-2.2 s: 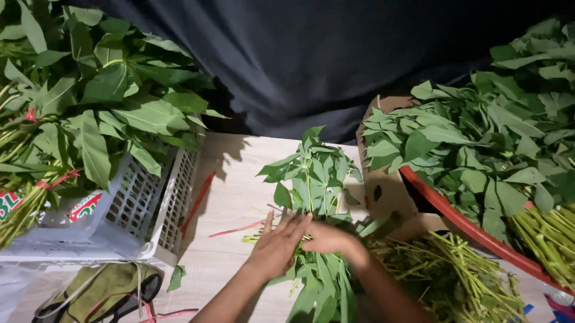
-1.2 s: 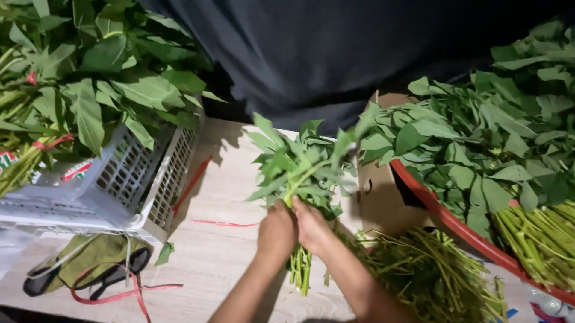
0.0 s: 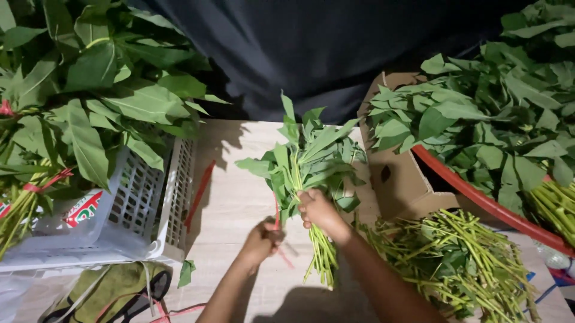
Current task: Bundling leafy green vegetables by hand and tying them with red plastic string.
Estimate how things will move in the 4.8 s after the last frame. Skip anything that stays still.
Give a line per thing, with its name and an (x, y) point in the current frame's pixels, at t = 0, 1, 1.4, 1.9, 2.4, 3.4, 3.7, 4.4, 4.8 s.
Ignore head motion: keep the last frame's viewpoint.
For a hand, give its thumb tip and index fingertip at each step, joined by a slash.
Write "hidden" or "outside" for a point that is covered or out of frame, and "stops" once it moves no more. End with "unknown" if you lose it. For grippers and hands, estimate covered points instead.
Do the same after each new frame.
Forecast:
bunch of leafy green stems: (301, 178) (270, 195) (287, 182) (273, 199) (281, 198) (271, 196) (270, 194) (275, 200) (280, 203)
red plastic string: (278, 229) (292, 224) (299, 222) (306, 207) (312, 193) hidden hidden (329, 220) (309, 197)
left hand: (278, 234)/(282, 231) (289, 191)/(285, 207) (288, 209)/(290, 206) (302, 227)/(305, 223) (295, 215)/(295, 212) (291, 191)/(286, 202) (291, 193)/(288, 205) (296, 223)/(295, 218) (295, 216)/(294, 217)
right hand: (298, 193)/(295, 197) (282, 220)/(292, 221) (306, 204)/(299, 198) (285, 208)/(277, 213) (291, 220)/(296, 216) (289, 218)/(293, 209) (291, 218)/(290, 209) (289, 218)/(289, 215) (297, 217)/(296, 216)

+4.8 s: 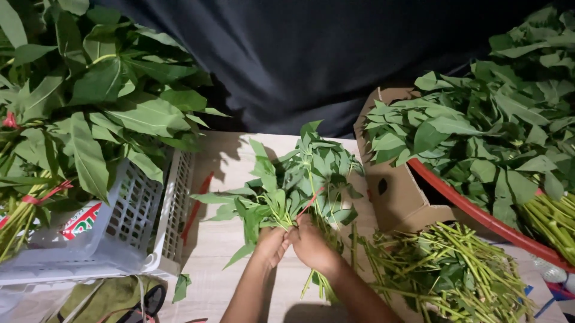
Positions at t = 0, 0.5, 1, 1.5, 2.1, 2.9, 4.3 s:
bunch of leafy green stems: (277, 214) (282, 211) (283, 206) (283, 205) (259, 221) (277, 196) (283, 206)
red plastic string: (305, 208) (302, 210) (294, 235) (279, 223) (278, 239) (298, 215) (296, 219)
left hand: (292, 227)/(291, 228) (292, 225)/(283, 236) (289, 223)/(285, 227) (261, 223)/(264, 227) (286, 219)/(288, 217) (295, 217)/(297, 212) (285, 227)/(284, 226)
right hand: (293, 228)/(293, 227) (294, 224)/(298, 216) (298, 219)/(302, 210) (298, 223)/(295, 219) (292, 241)/(285, 239) (303, 226)/(296, 221) (298, 222)/(295, 223)

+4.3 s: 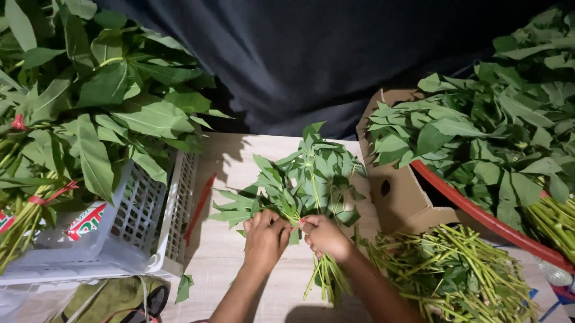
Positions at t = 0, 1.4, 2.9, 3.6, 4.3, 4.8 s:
bunch of leafy green stems: (286, 208) (285, 211) (281, 208) (281, 224) stops
red plastic string: (299, 222) (298, 223) (295, 225) (301, 238) (287, 236) (289, 236)
left hand: (288, 229)/(287, 228) (288, 235)/(290, 239) (293, 223)/(290, 229) (287, 248)/(282, 253) (289, 236)/(284, 239) (289, 242)/(287, 239)
right hand: (301, 224)/(298, 225) (302, 225)/(295, 226) (293, 237)/(297, 228) (311, 230)/(308, 234) (292, 237)/(291, 238) (291, 237)/(289, 238)

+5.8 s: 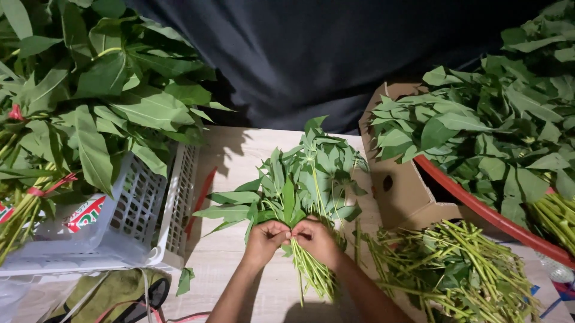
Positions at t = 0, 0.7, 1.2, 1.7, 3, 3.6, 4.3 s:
bunch of leafy green stems: (283, 215) (282, 215) (284, 217) (285, 221) (298, 212) (204, 116) outside
red plastic string: (292, 234) (292, 233) (295, 235) (299, 235) (287, 249) (169, 179) outside
left hand: (288, 233)/(290, 233) (291, 234)/(291, 232) (289, 240)/(289, 242) (289, 247)/(289, 249) (284, 249)/(287, 249) (175, 187)/(163, 154) outside
right hand: (295, 237)/(293, 235) (294, 238)/(290, 232) (306, 225)/(304, 225) (315, 224)/(312, 223) (318, 191)/(292, 191) (255, 90)/(234, 80) outside

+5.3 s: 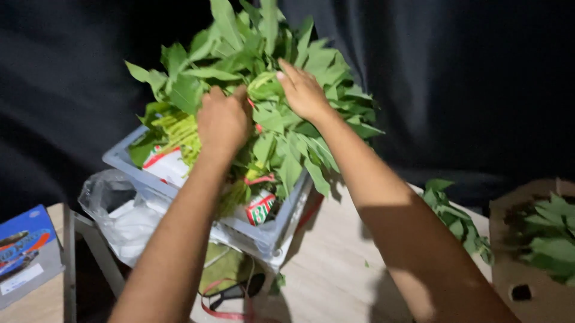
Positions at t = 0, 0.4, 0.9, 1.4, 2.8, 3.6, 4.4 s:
bunch of leafy green stems: (252, 90) (251, 94) (333, 99) stops
red plastic string: hidden hidden hidden (325, 201) (380, 283) (431, 318) outside
short green stalk: hidden hidden hidden hidden hidden outside (456, 313)
left hand: (246, 104)/(244, 98) (243, 95)/(240, 91) (329, 145)/(325, 102) (310, 213)/(306, 213) (329, 273)/(332, 278) (371, 289)/(370, 281) (440, 322)/(446, 322)
right hand: (278, 74)/(279, 62) (313, 112)/(311, 81) (396, 192)/(393, 174) (341, 244)/(338, 239) (388, 271)/(385, 268) outside (455, 321)/(460, 317)

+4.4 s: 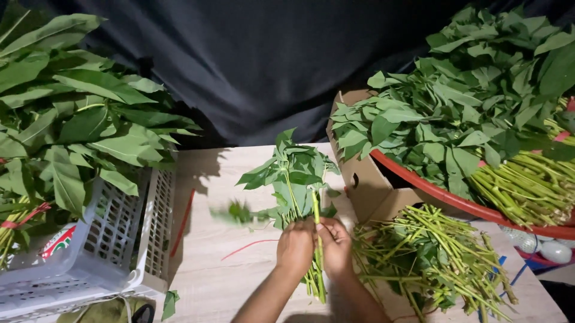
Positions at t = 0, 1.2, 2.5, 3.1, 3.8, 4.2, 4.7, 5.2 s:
thick green branching stalk: hidden (315, 242) (315, 198) (298, 205) (301, 200) (302, 212) (300, 212) (320, 207)
small lobed green leaf: (235, 214) (225, 164) (225, 250) (225, 250) (225, 250) (225, 250) (225, 250) hidden
long-stemmed green leaf: hidden hidden (286, 133) (243, 113) (220, 205) (216, 210) stops
long-stemmed green leaf: hidden hidden (291, 107) (316, 132) (310, 118) (277, 148) (236, 182) (270, 203)
left hand: (308, 234)/(312, 232) (221, 194)/(225, 186) (304, 230)/(300, 231) (291, 210)/(292, 202) (297, 213)/(291, 214) (288, 196)/(286, 178) (286, 197)/(289, 195) (263, 169)/(266, 169)
right hand: (319, 226)/(320, 221) (318, 249)/(324, 234) (312, 211)/(318, 199) (307, 215)/(304, 199) (304, 204)/(305, 189) (302, 211)/(296, 197) (301, 211)/(300, 194) (322, 216)/(323, 204)

